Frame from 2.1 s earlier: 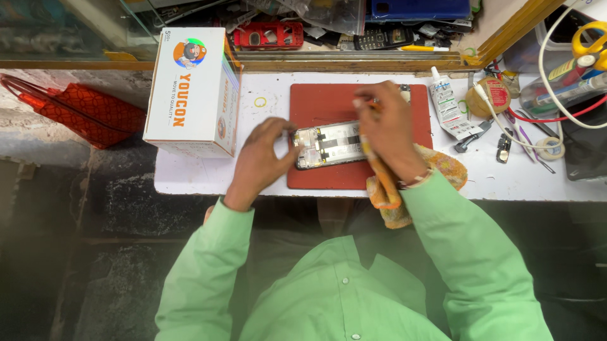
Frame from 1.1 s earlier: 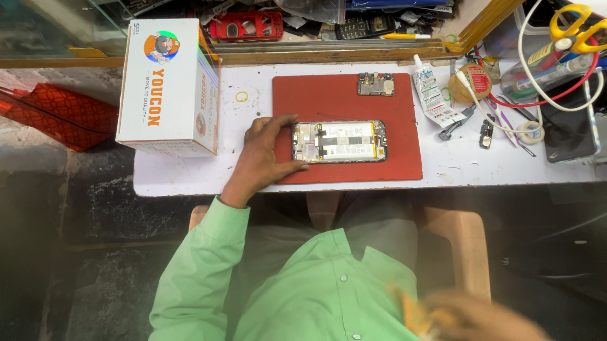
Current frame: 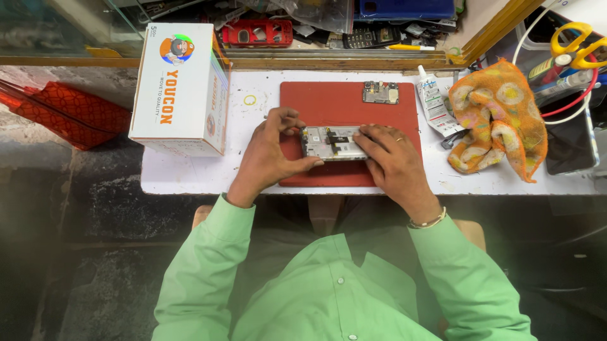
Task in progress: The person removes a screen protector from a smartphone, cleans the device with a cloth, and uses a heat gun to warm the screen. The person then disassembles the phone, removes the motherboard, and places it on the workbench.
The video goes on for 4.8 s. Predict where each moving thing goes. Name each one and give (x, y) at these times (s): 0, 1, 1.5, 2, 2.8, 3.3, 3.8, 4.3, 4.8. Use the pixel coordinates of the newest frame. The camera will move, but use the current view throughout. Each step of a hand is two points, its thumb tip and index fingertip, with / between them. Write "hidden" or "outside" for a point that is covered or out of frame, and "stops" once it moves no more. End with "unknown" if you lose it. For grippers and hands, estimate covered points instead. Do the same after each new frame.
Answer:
black smartphone with open back: (345, 144) (345, 119) (345, 113) (346, 128) (326, 108) (332, 108) (331, 108) (326, 107) (324, 106)
left hand: (318, 162)/(293, 114) (312, 113)/(313, 97) (314, 112)/(314, 96) (313, 131)/(311, 122) (290, 105)/(293, 96) (298, 104)/(301, 96) (297, 106)/(300, 96) (293, 105)/(295, 95) (290, 104)/(292, 93)
right hand: (367, 156)/(357, 135) (416, 120)/(418, 102) (557, 201)/(557, 194) (591, 200)/(592, 200) outside outside outside outside outside

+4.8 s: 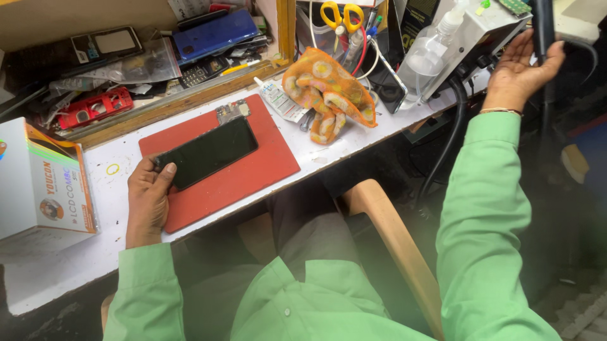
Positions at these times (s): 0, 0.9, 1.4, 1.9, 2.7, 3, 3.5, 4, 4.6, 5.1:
black smartphone with open back: (207, 153) (213, 163) (214, 186) (207, 174) (203, 153) stops
black heat gun with hose: (543, 24) hidden hidden hidden (532, 9) (604, 22) (500, 111) (483, 96) (488, 98) (490, 97)
left hand: (172, 166)/(171, 155) (179, 177)/(179, 167) (179, 201)/(177, 188) (167, 188)/(169, 175) (168, 167)/(165, 153) stops
right hand: (581, 29)/(551, 16) outside outside outside (565, 48)/(536, 32) outside (549, 108)/(524, 100) (525, 85)/(506, 71) (529, 89)/(511, 75) (535, 89)/(517, 77)

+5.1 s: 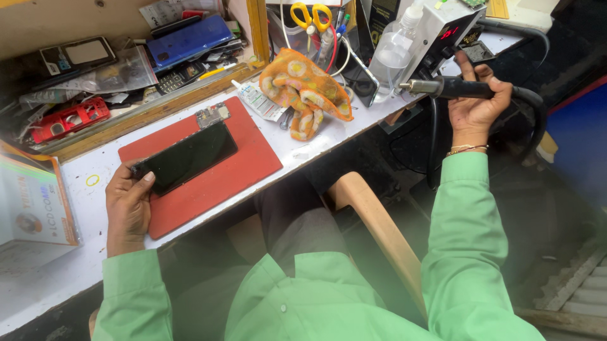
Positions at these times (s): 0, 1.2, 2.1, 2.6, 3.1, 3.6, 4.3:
black smartphone with open back: (186, 158) (200, 157) (194, 158) (198, 156) (206, 152) stops
black heat gun with hose: (457, 88) (332, 169) (436, 95) (447, 76) (231, 214) (201, 215) (209, 208)
left hand: (150, 174)/(147, 159) (155, 167)/(160, 158) (141, 168)/(152, 161) (145, 167)/(156, 159) (148, 161)/(166, 156) stops
right hand: (498, 79)/(481, 68) (366, 171)/(351, 158) (473, 85)/(452, 88) (478, 89)/(462, 90) (241, 232)/(239, 201) (206, 236)/(203, 205) (211, 228)/(209, 200)

